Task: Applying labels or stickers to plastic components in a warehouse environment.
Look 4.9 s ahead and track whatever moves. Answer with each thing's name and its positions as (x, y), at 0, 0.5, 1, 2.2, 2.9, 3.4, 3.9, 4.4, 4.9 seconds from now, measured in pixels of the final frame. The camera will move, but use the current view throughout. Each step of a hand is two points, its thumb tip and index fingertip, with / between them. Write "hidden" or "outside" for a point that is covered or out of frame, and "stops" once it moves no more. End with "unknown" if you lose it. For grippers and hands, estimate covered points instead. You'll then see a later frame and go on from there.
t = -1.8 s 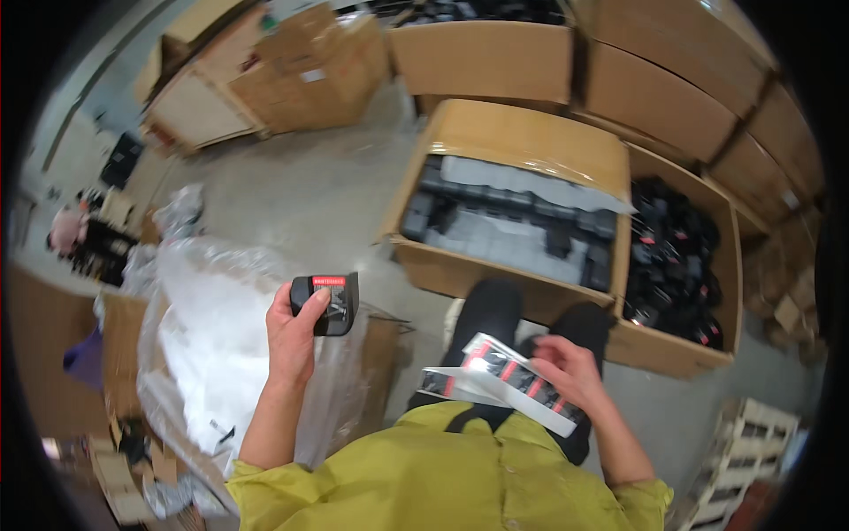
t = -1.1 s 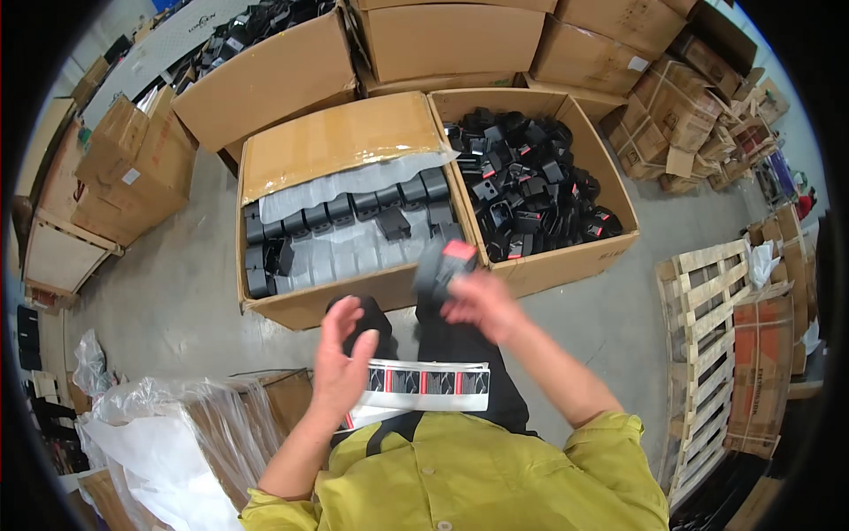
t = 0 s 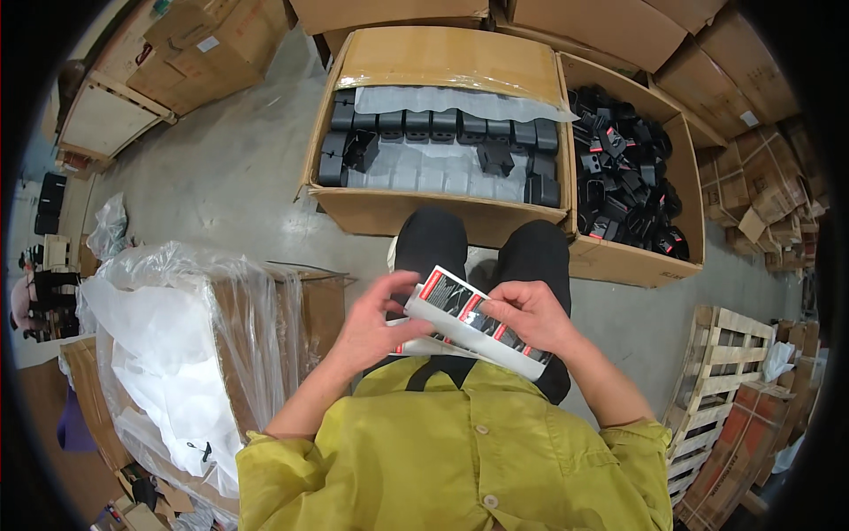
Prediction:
black plastic part: (361, 150) (361, 150) (361, 150) (363, 152) (450, 233) (469, 278) (474, 291) stops
white sticker backing sheet: (475, 325) (471, 347) (465, 335) stops
red and black sticker: (444, 291) (440, 313) (467, 300) (479, 229) (500, 232) (487, 277) (477, 292) (488, 285) (486, 283)
left hand: (427, 320)/(417, 282) (462, 350)/(459, 344) (402, 341)/(389, 323) (371, 168)/(357, 154) (435, 213)/(447, 213) (455, 253)/(468, 254) (466, 267)/(476, 262) stops
right hand: (484, 305)/(484, 305) (458, 338)/(462, 324) (483, 304)/(487, 308) (488, 245)/(491, 244) (512, 247)/(517, 246) (498, 286)/(503, 294) (493, 295)/(498, 302) (501, 286)/(507, 295) (500, 285)/(506, 294)

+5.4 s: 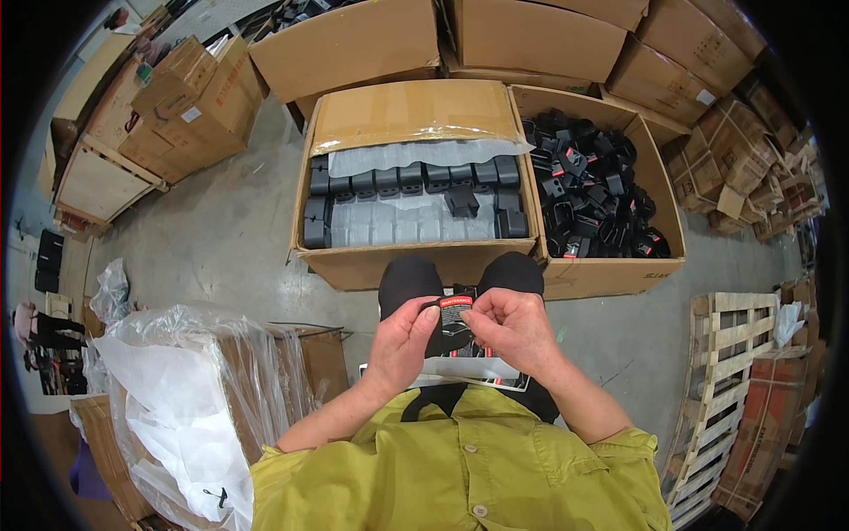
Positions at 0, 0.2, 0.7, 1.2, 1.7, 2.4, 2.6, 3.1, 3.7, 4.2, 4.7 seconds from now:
black plastic part: (446, 327) (450, 327) (456, 323) (621, 183) hidden hidden hidden hidden hidden hidden hidden
red and black sticker: hidden hidden hidden (433, 342) (439, 339) (443, 347) (446, 342) (453, 330) (428, 314) (424, 299) (433, 286)
left hand: (434, 309)/(441, 303) (440, 311)/(443, 303) (442, 308)/(451, 306) (382, 292)/(384, 281) (372, 325)/(369, 307) (435, 368)/(436, 354) (434, 370)/(436, 355) (402, 376)/(408, 369) (426, 338)/(429, 315) (427, 314)/(424, 296) (426, 307)/(422, 288)
right hand: (469, 315)/(476, 324) (466, 313)/(481, 319) (457, 328)/(461, 303) (621, 211)/(606, 212) (459, 357)/(455, 333) (441, 360)/(442, 349) (436, 362)/(438, 353) (454, 322)/(454, 324) (434, 330)/(439, 321) (440, 303)/(444, 291) (447, 288)/(450, 287)

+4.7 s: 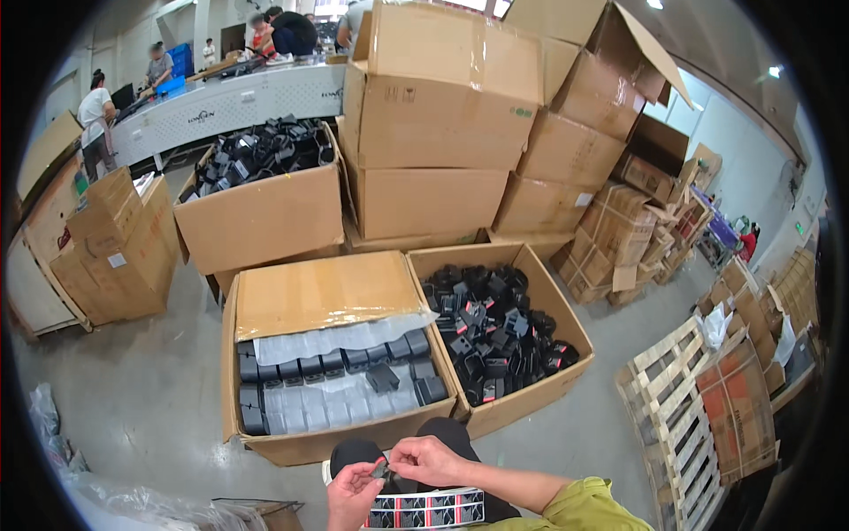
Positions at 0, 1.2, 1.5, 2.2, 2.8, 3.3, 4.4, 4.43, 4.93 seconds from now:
black plastic part: (253, 419) (256, 412) (249, 420) (324, 439) (413, 497) (409, 500) (409, 505) (409, 505) (416, 502)
red and black sticker: (382, 469) (405, 418) (404, 416) (406, 380) (410, 413) (411, 503) (413, 493) stops
left hand: (379, 484)/(371, 469) (271, 425)/(253, 406) (258, 435)/(230, 418) (302, 430)/(341, 427) (390, 501)/(389, 483) (392, 492)/(399, 481) (395, 497)/(400, 486) (395, 497)/(400, 486) (400, 506)/(395, 494)
right hand: (393, 467)/(395, 465) (412, 452)/(413, 427) (411, 451)/(411, 424) (408, 441)/(410, 398) (412, 490)/(412, 423) (425, 503)/(428, 501) (426, 489)/(428, 490) (426, 489)/(428, 490) (422, 490)/(434, 466)

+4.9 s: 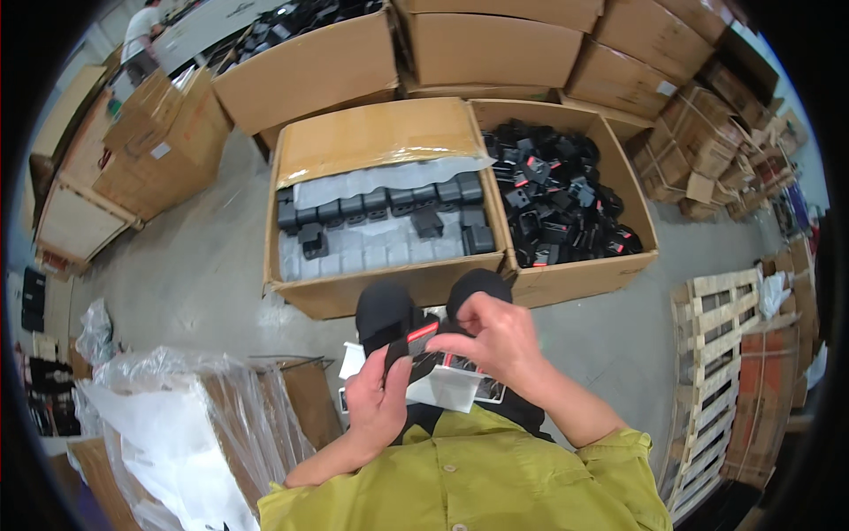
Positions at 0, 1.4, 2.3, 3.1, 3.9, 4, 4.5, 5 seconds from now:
black plastic part: (427, 223) (427, 223) (427, 223) (427, 223) (427, 223) (427, 223) (427, 223) (407, 230)
white sticker backing sheet: (422, 381) (383, 353) (394, 366) (397, 381) (405, 378) stops
red and black sticker: hidden (413, 350) (422, 359) (429, 366) (401, 329) (402, 322) (452, 267) (451, 259)
left hand: (406, 361)/(405, 345) (363, 361)/(378, 356) (401, 370)/(403, 361) (394, 386)/(396, 371) (389, 340)/(393, 323) (390, 332)/(393, 317) (399, 254)/(390, 222) (396, 234)/(398, 214)
right hand: (438, 347)/(458, 320) (413, 397)/(405, 382) (423, 377)/(425, 368) (437, 357)/(438, 360) (420, 332)/(421, 326) (426, 317)/(427, 314) (459, 289)/(464, 275) (451, 294)/(460, 266)

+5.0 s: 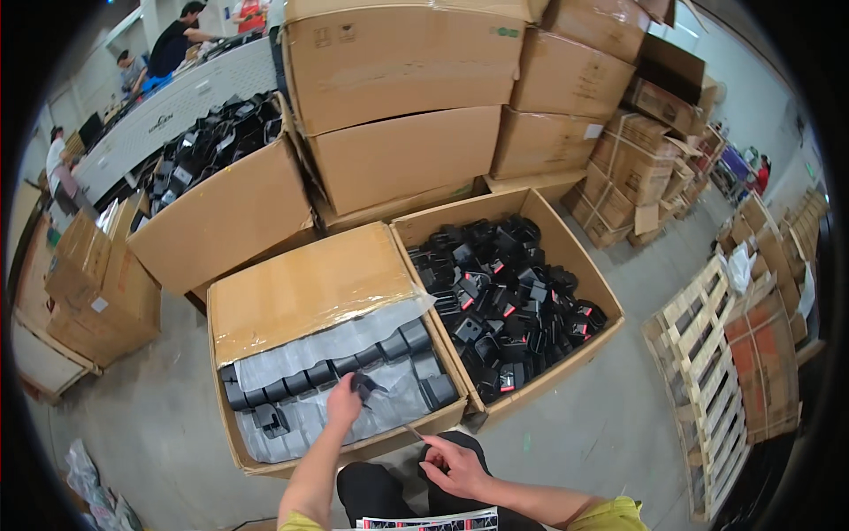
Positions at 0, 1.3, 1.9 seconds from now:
black plastic part: (362, 388) (315, 501) outside
red and black sticker: (415, 433) (413, 422) (387, 459)
left hand: (352, 393)/(348, 371) (295, 497)/(311, 490) (363, 524)/(366, 516)
right hand: (425, 466)/(426, 438) (423, 452)/(422, 429) (412, 511)/(396, 463)

